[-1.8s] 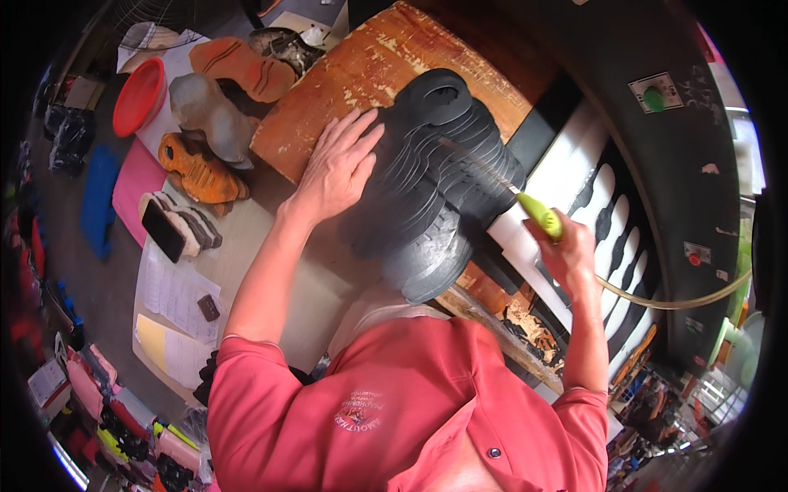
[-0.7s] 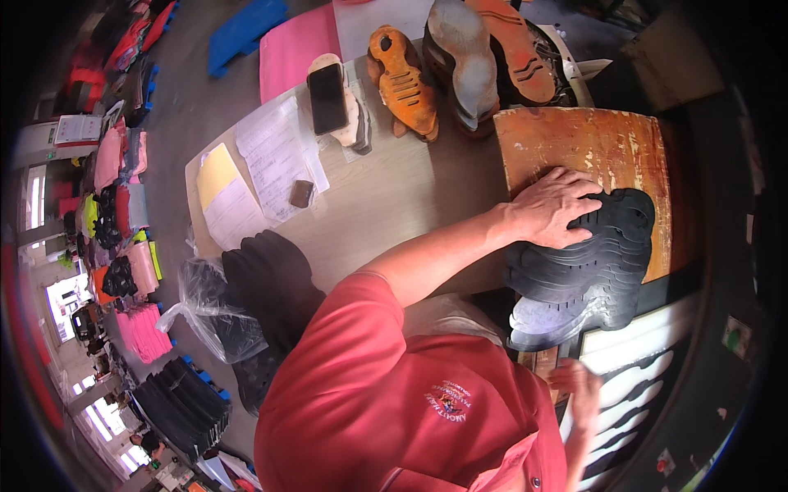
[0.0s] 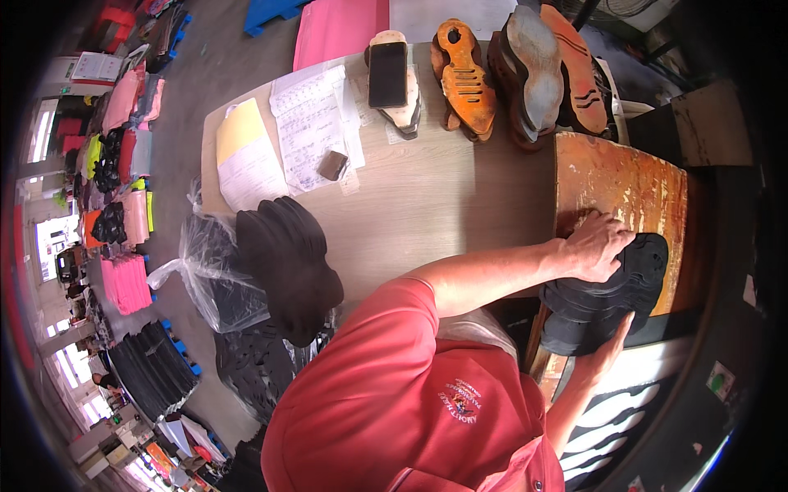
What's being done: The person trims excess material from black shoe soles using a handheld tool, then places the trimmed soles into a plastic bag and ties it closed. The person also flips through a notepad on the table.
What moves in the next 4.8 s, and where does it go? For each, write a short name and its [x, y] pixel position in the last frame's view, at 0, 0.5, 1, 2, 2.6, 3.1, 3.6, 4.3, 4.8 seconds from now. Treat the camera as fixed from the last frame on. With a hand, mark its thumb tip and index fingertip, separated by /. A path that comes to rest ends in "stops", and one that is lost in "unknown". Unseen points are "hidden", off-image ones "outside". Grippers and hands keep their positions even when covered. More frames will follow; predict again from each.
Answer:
stack of black shoe soles: [606, 293] [618, 295] [648, 291] [609, 275] [607, 282] [613, 267] [435, 350] [272, 276] [276, 271]
left hand: [615, 267]/[626, 238] [630, 293]/[630, 231] [600, 284]/[639, 260] [576, 276]/[603, 234] [581, 286]/[601, 236] [597, 272]/[591, 209] [413, 327]/[404, 285] [247, 205]/[246, 193] [231, 221]/[241, 202]
right hand: [628, 320]/[619, 303] [645, 308]/[636, 294] [628, 330]/[640, 322] [602, 305]/[633, 292] [600, 315]/[635, 297] [617, 298]/[648, 282] [480, 372]/[509, 333] [286, 313]/[319, 293] [296, 310]/[320, 279]

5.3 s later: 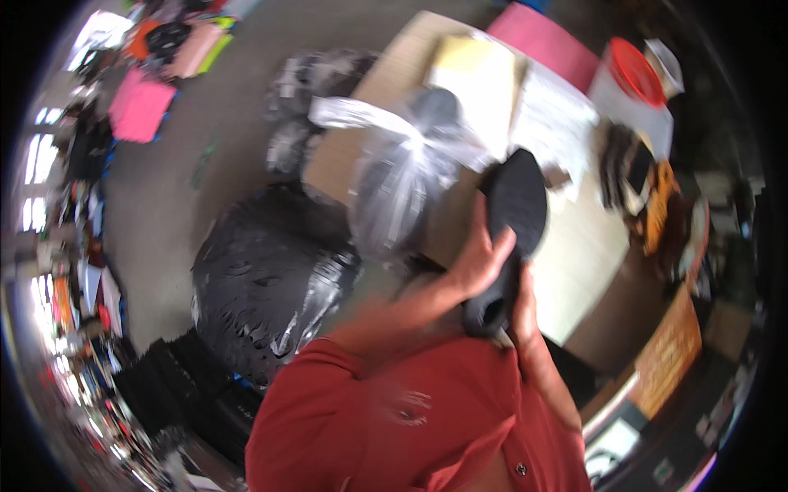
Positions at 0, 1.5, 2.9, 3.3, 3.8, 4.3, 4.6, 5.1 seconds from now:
clear plastic bag: hidden hidden hidden hidden hidden hidden [724, 328] [652, 357]
right hand: [527, 269]/[514, 252] [557, 259]/[530, 238] unknown

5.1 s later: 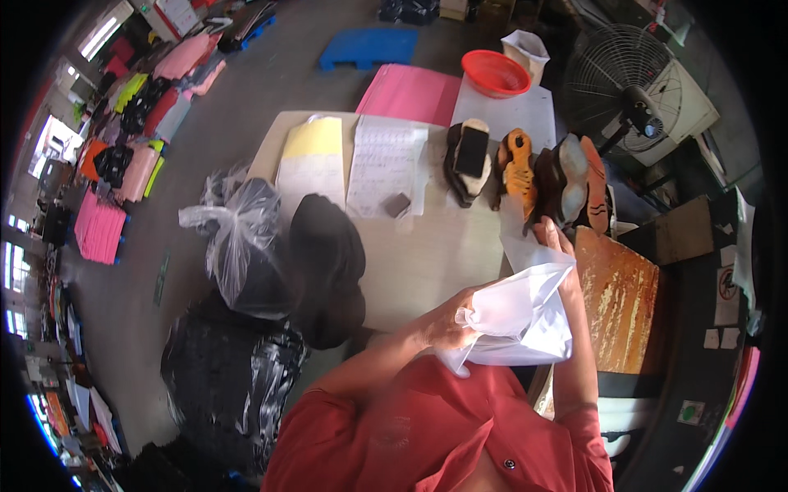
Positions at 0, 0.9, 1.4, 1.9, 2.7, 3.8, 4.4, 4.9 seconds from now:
clear plastic bag: [517, 307] [422, 318] [384, 340] [338, 384] [293, 417] [266, 416] [250, 412] [254, 417]
left hand: [487, 330]/[513, 303] [377, 333]/[385, 309] [332, 370]/[332, 350] [339, 394]/[343, 387] [322, 401]/[330, 402] [266, 406]/[269, 406] [299, 415]/[276, 397] [272, 418]/[271, 406]
right hand: [551, 225]/[541, 218] [515, 273]/[491, 275] [496, 245]/[483, 240] [430, 301]/[424, 291] [325, 408]/[326, 403] [330, 375]/[329, 379] [295, 385]/[299, 385] [332, 375]/[324, 369]

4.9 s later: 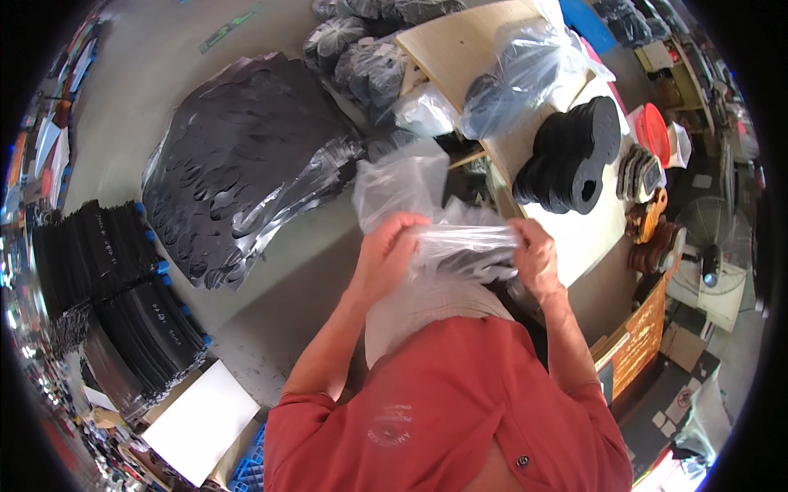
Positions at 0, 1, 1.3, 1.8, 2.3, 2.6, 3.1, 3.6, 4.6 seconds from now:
clear plastic bag: [437, 228] [457, 244] [449, 248] [446, 278] [461, 268] [482, 249] [488, 267] [476, 267] [623, 139]
left hand: [409, 240]/[421, 223] [341, 250]/[357, 222] [365, 240]/[378, 216] [368, 304]/[379, 277] [399, 266]/[410, 267] [393, 286]/[404, 267] [405, 286]/[417, 268] [397, 204]/[407, 192] [628, 120]/[616, 111]
right hand: [515, 234]/[511, 223] [558, 251]/[554, 228] [533, 263]/[530, 219] [528, 277]/[537, 249] [554, 267]/[551, 241] [573, 282]/[568, 250] [579, 263]/[585, 246] [544, 326]/[544, 300] [645, 162]/[638, 151]

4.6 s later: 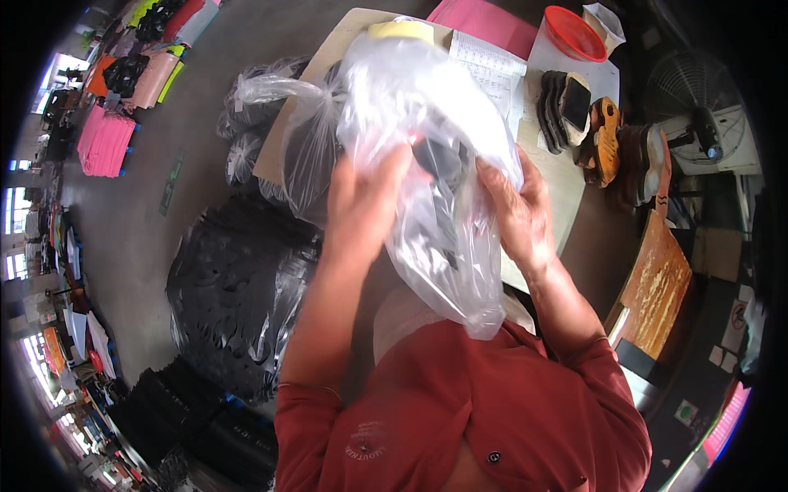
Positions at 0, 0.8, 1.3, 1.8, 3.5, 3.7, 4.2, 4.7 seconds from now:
clear plastic bag: [431, 166] [427, 178] [438, 198] [433, 203] [436, 198] [434, 201] [430, 197] [437, 171]
left hand: [408, 151]/[407, 135] [386, 137]/[381, 135] [386, 180]/[397, 174] [397, 235]/[402, 237] [394, 119]/[398, 121] [410, 112]/[411, 115] [380, 136]/[390, 138] [380, 133]/[385, 146]
right hand: [481, 167]/[479, 146] [462, 174]/[457, 174] [482, 232]/[467, 210] [474, 268]/[464, 234] [471, 145]/[468, 139] [453, 117]/[453, 131] [468, 125]/[476, 121] [463, 140]/[473, 145]

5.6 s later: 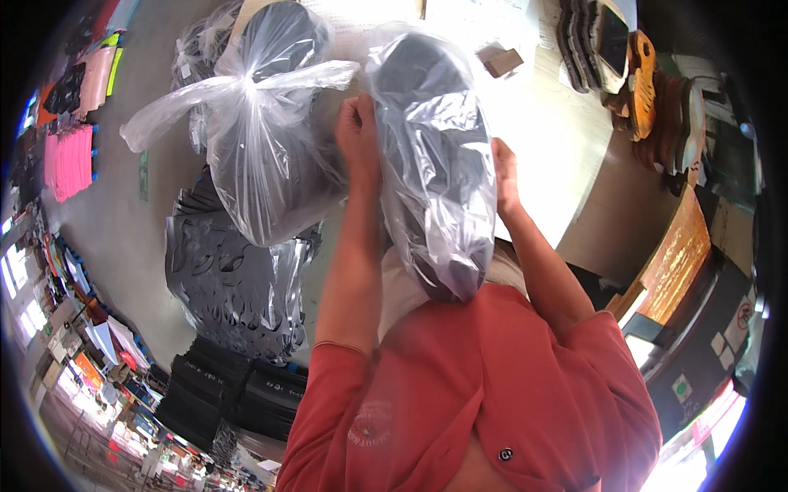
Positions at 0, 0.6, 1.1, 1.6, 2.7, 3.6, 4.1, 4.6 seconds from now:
clear plastic bag: [433, 162] [439, 161] [448, 157] [444, 151] [425, 170] [437, 178] [444, 172] [448, 158]
left hand: [357, 97]/[368, 106] [387, 117]/[389, 109] [387, 182]/[390, 178] [381, 183]/[386, 181] [384, 86]/[380, 87] [396, 83]/[387, 80] [392, 142]/[389, 138] [394, 161]/[391, 165]
right hand: [484, 129]/[474, 141] [474, 137]/[461, 141] [471, 198]/[459, 191] [467, 178]/[454, 178] [461, 91]/[457, 92] [443, 83]/[439, 79] [466, 153]/[451, 151] [473, 220]/[467, 208]

